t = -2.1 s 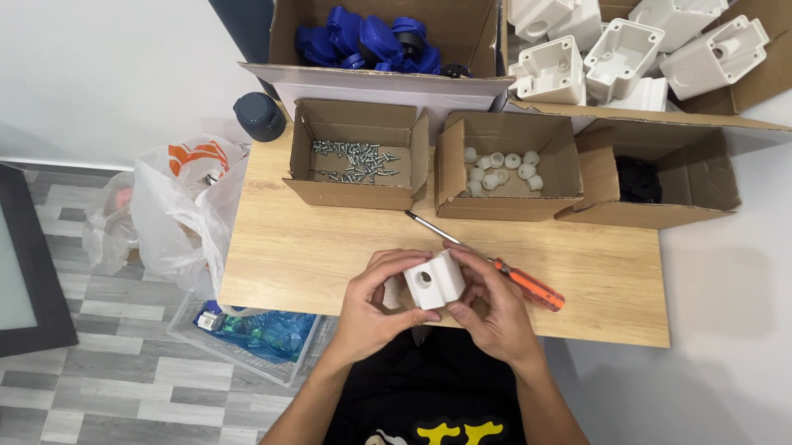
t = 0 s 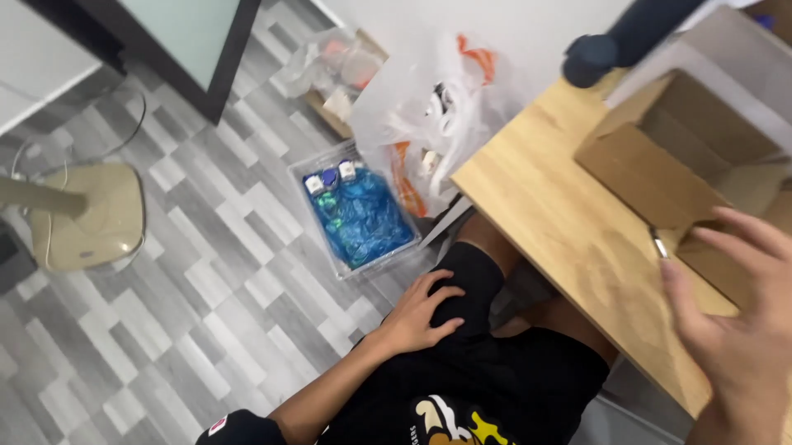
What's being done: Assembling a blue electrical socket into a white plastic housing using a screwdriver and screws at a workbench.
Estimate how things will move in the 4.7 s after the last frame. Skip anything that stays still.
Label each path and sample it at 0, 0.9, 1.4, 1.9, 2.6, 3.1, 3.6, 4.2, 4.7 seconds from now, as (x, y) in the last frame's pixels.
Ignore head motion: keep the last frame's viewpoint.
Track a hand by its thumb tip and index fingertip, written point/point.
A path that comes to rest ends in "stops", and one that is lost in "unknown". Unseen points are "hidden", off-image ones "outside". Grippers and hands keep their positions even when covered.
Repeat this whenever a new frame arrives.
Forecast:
white housing with blue socket: (348, 169) (348, 169) (343, 167) (375, 173) (523, 200) (702, 314) (698, 309) (677, 309) (670, 314)
left hand: (461, 321)/(462, 294) (371, 230)/(362, 226) (359, 175)/(362, 158) (375, 205)/(353, 197) (507, 234)/(499, 180) (640, 335)/(670, 296) (649, 340)/(663, 297) (633, 341)/(651, 296) (632, 339)/(652, 297)

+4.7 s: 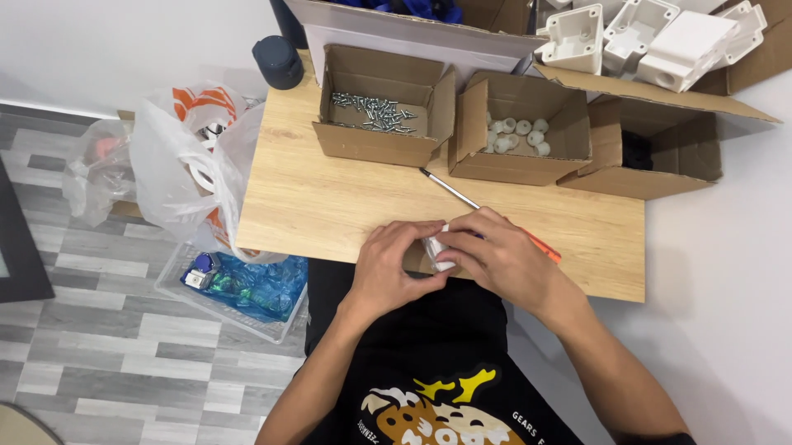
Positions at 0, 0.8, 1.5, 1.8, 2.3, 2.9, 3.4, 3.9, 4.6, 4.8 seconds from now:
white housing with blue socket: (439, 250) (442, 253) (453, 244) (461, 236) (471, 217) (466, 223) (463, 215) (451, 208) (436, 185) (437, 187)
small white plastic cap: hidden hidden (490, 233) (506, 228) (508, 210) (510, 205) (516, 197) (524, 192) (516, 144) (516, 144)
left hand: (448, 272)/(438, 232) (443, 277)/(431, 239) (447, 275)/(441, 232) (449, 270)/(441, 230) (471, 267)/(459, 200) (467, 261)/(465, 212) (467, 255)/(460, 204) (454, 244)/(446, 196) (428, 215)/(446, 204) (433, 223)/(446, 205)
right hand: (443, 253)/(437, 244) (443, 272)/(427, 243) (488, 239)/(483, 225) (498, 233)/(520, 206) (502, 217)/(515, 197) (508, 207)/(520, 183) (511, 193)/(524, 173) (520, 195)/(539, 175) (510, 246)/(526, 213) (515, 240)/(525, 220)

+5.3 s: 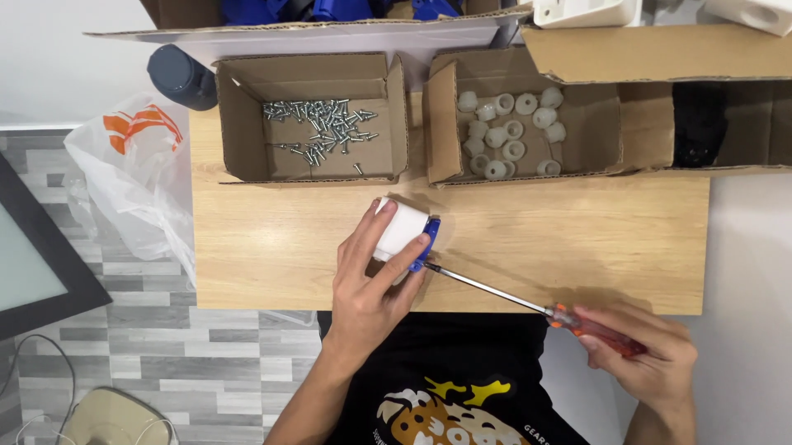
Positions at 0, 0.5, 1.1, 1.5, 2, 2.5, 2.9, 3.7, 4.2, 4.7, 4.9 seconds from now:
orange-handled screwdriver: (551, 314) (541, 309) (536, 304) (543, 300) stops
right hand: (578, 339)/(585, 306) (570, 335)/(577, 304) (563, 329)/(562, 303) (569, 348)/(590, 291) (583, 330)/(593, 307) (615, 310)/(591, 307) (594, 344)/(609, 343) (594, 340)/(600, 330) (584, 334)/(595, 307) (600, 313)/(580, 311) (592, 329)/(596, 305)

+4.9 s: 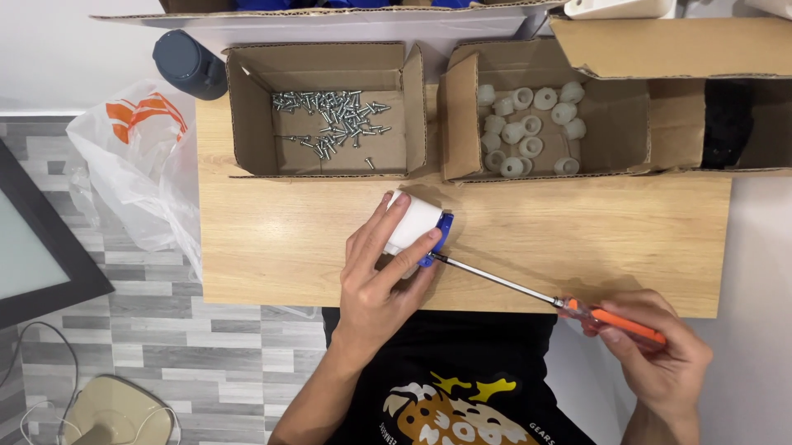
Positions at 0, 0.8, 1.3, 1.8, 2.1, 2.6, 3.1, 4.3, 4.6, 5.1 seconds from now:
white housing with blue socket: (417, 227) (417, 229) (418, 230) (420, 232) (420, 230) (427, 246) (433, 238) (423, 239) stops
orange-handled screwdriver: (558, 303) (556, 304) (554, 307) (585, 310) (581, 317) (592, 309) (589, 276) (565, 276) (564, 282) (553, 293)
small silver screw: hidden (427, 254) (428, 254) (446, 257) (450, 291) hidden hidden hidden hidden hidden
left hand: (431, 249)/(437, 231) (430, 252)/(438, 232) (431, 253)/(437, 233) (458, 271)/(438, 236) (453, 297)/(448, 290) (385, 241)/(380, 234) (412, 250)/(415, 231) (452, 242)/(444, 218) (454, 245)/(446, 218) (450, 256)/(449, 228)
right hand: (604, 331)/(609, 307) (601, 338)/(610, 321) (597, 332)/(595, 308) (617, 349)/(643, 358) (618, 352)/(645, 361) (629, 344)/(657, 353) (651, 316)/(656, 307) (638, 311)/(635, 294) (648, 307)/(612, 299) (621, 295)/(580, 341)

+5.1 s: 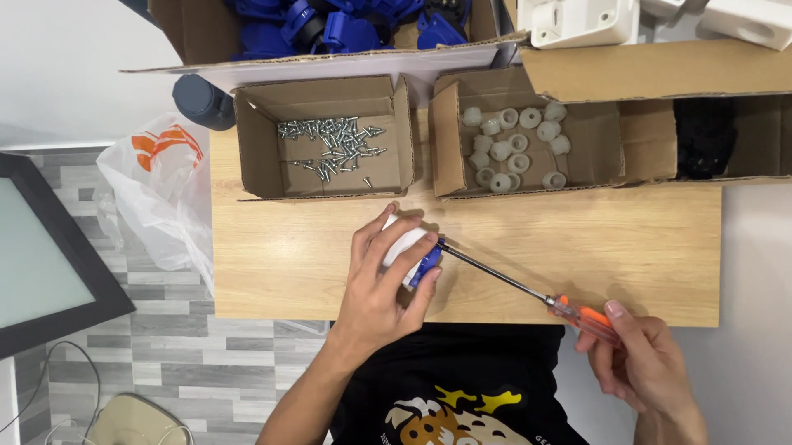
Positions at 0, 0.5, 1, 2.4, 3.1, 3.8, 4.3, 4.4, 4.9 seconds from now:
right hand: (616, 302)/(578, 350) (592, 336)/(611, 308) (603, 325)/(593, 303) (607, 322)/(589, 307) (597, 338)/(616, 289) (588, 337)/(604, 332) (601, 334)/(612, 302) (594, 336)/(613, 311) (618, 317)/(601, 301)

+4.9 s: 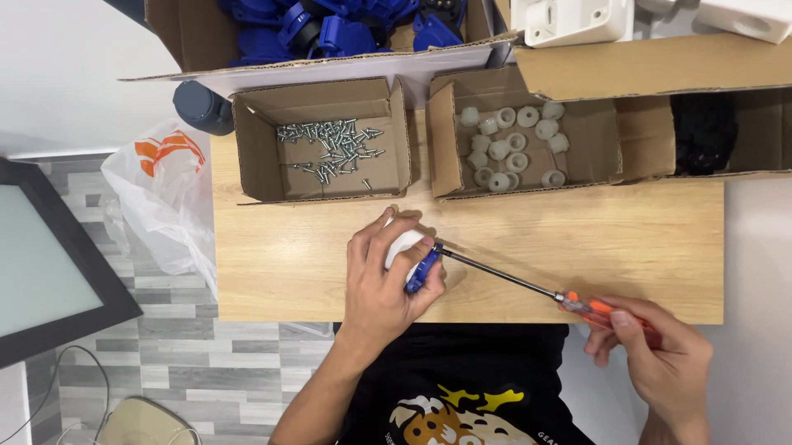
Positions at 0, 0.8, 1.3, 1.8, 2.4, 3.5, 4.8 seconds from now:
white housing with blue socket: (412, 258) (413, 258) (410, 257) (410, 259) (410, 250) (405, 252) (398, 275)
orange-handled screwdriver: (559, 298) (559, 299) (555, 301) (589, 304) (580, 296) (585, 306) (545, 323)
left hand: (441, 258)/(426, 243) (439, 256)/(424, 243) (436, 256)/(423, 242) (439, 261)/(428, 233) (440, 256)/(439, 256) (407, 279)/(415, 266) (430, 310)/(420, 259)
right hand: (619, 315)/(602, 299) (618, 318)/(601, 304) (606, 321)/(592, 294) (641, 330)/(635, 307) (625, 321)/(621, 302) (633, 332)/(628, 308) (590, 342)/(581, 318)

